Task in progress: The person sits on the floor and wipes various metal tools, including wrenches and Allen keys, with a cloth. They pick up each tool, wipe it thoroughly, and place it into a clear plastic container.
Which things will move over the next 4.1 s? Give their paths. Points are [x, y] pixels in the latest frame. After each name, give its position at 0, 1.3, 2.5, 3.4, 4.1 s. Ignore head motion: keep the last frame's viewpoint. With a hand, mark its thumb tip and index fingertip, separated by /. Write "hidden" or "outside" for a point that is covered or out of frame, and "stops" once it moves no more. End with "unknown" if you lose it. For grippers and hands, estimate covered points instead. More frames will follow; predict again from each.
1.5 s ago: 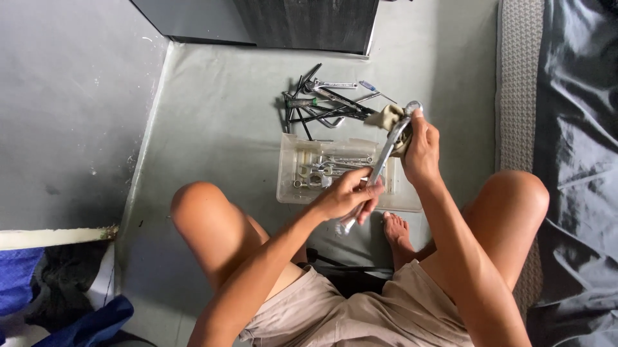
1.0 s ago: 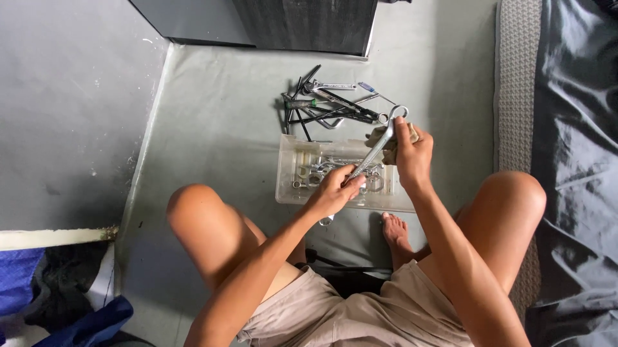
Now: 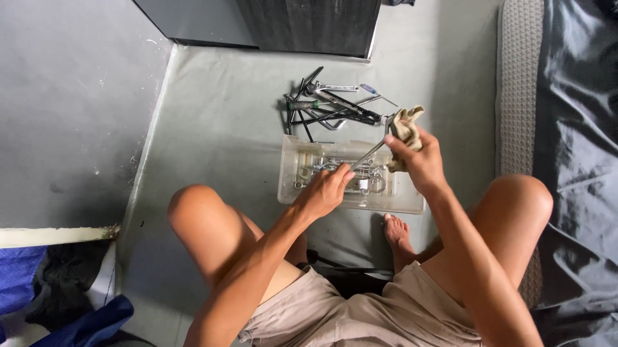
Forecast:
large silver double-ended ring wrench: [355, 166] [324, 142] [346, 163] [337, 156] [386, 166]
beige wiping cloth: [406, 133] [382, 156] [403, 143] [380, 146] [389, 148]
left hand: [349, 176]/[348, 181] [328, 148]/[311, 144] [348, 164]/[335, 187] [336, 143]/[334, 172] [377, 178]/[371, 200]
right hand: [383, 139]/[392, 138] [366, 138]/[369, 152] [403, 139]/[402, 144] [379, 137]/[376, 143] [399, 120]/[396, 136]

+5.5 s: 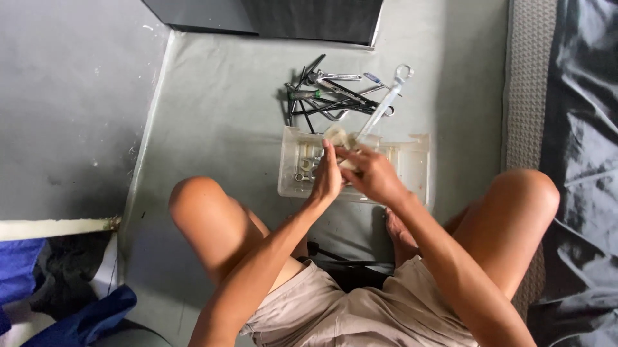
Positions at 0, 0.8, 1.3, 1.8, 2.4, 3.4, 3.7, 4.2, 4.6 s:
large silver double-ended ring wrench: [368, 126] [362, 129] [373, 134] [375, 142] [381, 147] [389, 150] [367, 136] [395, 151] [391, 152]
beige wiping cloth: [342, 147] [345, 150] [385, 122] [404, 123] [398, 131] [418, 128] [358, 158] [426, 122] [405, 140]
left hand: [328, 135]/[349, 157] [320, 141]/[344, 171] [335, 145]/[357, 170] [339, 153]/[358, 179] [345, 152]/[359, 185] [354, 160]/[366, 191] [333, 151]/[350, 174] [358, 154]/[370, 190] [347, 158]/[368, 196]
right hand: [337, 172]/[332, 152] [338, 163]/[339, 149] [371, 125]/[380, 117] [407, 114]/[403, 115] [427, 115]/[408, 124] [440, 103]/[407, 106] [356, 145]/[347, 156] [460, 107]/[421, 100] [421, 110]/[395, 121]

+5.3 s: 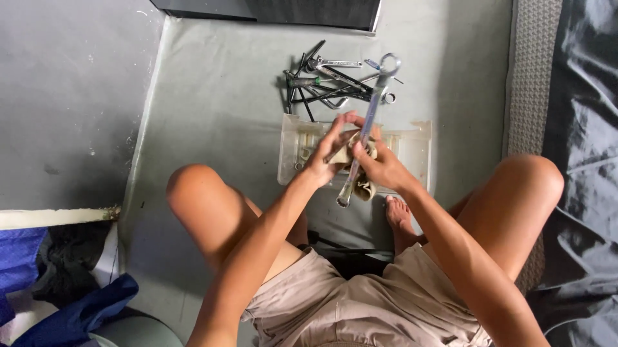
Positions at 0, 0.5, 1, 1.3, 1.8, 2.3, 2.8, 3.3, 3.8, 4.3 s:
large silver double-ended ring wrench: [366, 131] [384, 145] [421, 119] [376, 98] [338, 106] [303, 148] [363, 136] [348, 157] [337, 166] [354, 144]
beige wiping cloth: [358, 162] [378, 178] [354, 166] [302, 101] [277, 96] [274, 110] [306, 122] [304, 134] [308, 99] [309, 130]
left hand: [340, 116]/[356, 115] [375, 163]/[378, 159] [371, 130]/[373, 149] [312, 99]/[300, 97] [284, 86]/[274, 88] [278, 94]/[266, 97] [316, 127]/[305, 108] [311, 110]/[296, 105] [322, 114]/[300, 96] [298, 95]/[298, 99]
right hand: [348, 138]/[339, 136] [410, 106]/[393, 114] [468, 93]/[450, 90] [435, 86]/[412, 87] [388, 111]/[389, 117] [321, 174]/[323, 211] [371, 146]/[383, 145] [344, 166]/[352, 177] [332, 173]/[344, 200] [349, 148]/[355, 168]

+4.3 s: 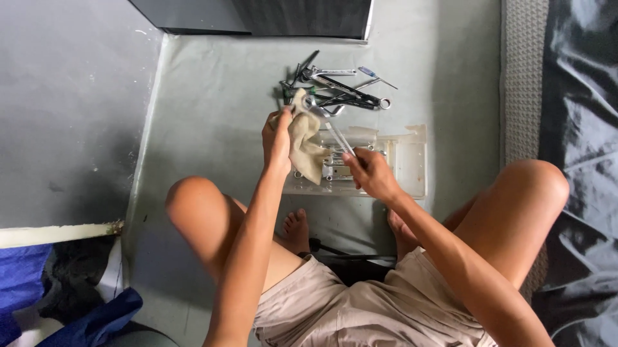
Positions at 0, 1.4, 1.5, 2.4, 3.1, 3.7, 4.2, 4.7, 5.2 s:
large silver double-ended ring wrench: [349, 152] [341, 172] [342, 175] [351, 170] [394, 136] [349, 168] [372, 160] [370, 145] [346, 170]
beige wiping cloth: [304, 140] [302, 115] [302, 120] [290, 117] [336, 168] [305, 134] [316, 134] [317, 162] [306, 104]
left hand: [292, 107]/[293, 111] [324, 129]/[289, 103] [325, 127]/[288, 100] [303, 142]/[291, 115] [352, 166]/[336, 131] [304, 114]/[282, 106] [323, 146]/[319, 125] [334, 138]/[313, 118] [327, 127]/[306, 104]
right hand: [343, 156]/[351, 176] [338, 173]/[347, 195] [337, 175]/[346, 195] [346, 174]/[352, 189] [394, 139]/[395, 133] [349, 169]/[348, 168] [374, 169]/[369, 156] [372, 145]/[376, 140] [336, 180]/[342, 194]

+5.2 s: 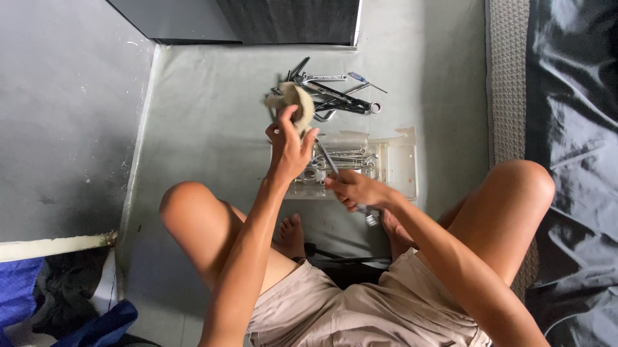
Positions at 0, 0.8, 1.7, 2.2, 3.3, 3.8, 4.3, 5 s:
large silver double-ended ring wrench: [337, 172] [359, 151] [407, 124] [379, 146] [343, 187] [353, 168] [375, 155] [346, 173]
beige wiping cloth: [295, 108] [309, 138] [328, 146] [315, 146] [315, 144] [311, 164] [315, 162] [318, 141]
left hand: [317, 130]/[295, 108] [304, 111]/[288, 103] [321, 123]/[306, 114] [320, 135]/[297, 117] [334, 140]/[313, 119] [311, 137]/[298, 131] [320, 162]/[312, 144] [302, 126]/[290, 122]
right hand: [327, 182]/[334, 196] [353, 159]/[353, 161] [419, 108]/[389, 121] [375, 131]/[348, 143] [336, 156]/[338, 183] [344, 171]/[349, 177] [353, 170]/[357, 168] [340, 154]/[333, 166]

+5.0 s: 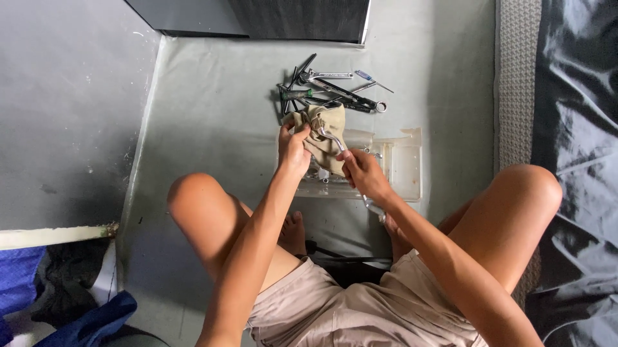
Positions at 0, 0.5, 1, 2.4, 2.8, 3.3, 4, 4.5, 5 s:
large silver double-ended ring wrench: [352, 172] [376, 146] [365, 148] [390, 135] [357, 144] [368, 153] [403, 121] [353, 147] [347, 171]
beige wiping cloth: [324, 138] [334, 154] [300, 128] [330, 160] [287, 126] [294, 128] [293, 142] [236, 97] [246, 102]
left hand: [308, 122]/[297, 118] [321, 130]/[314, 118] [322, 119]/[287, 109] [330, 130]/[311, 120] [301, 118]/[271, 107] [321, 130]/[298, 110] [279, 98]/[272, 103] [236, 46]/[225, 41] [258, 63]/[245, 61]
right hand: [347, 152]/[339, 164] [364, 147]/[361, 143] [359, 141]/[355, 150] [420, 117]/[393, 124] [372, 140]/[351, 133] [375, 137]/[347, 145] [403, 115]/[391, 123] [338, 146]/[348, 154] [344, 168]/[344, 173]

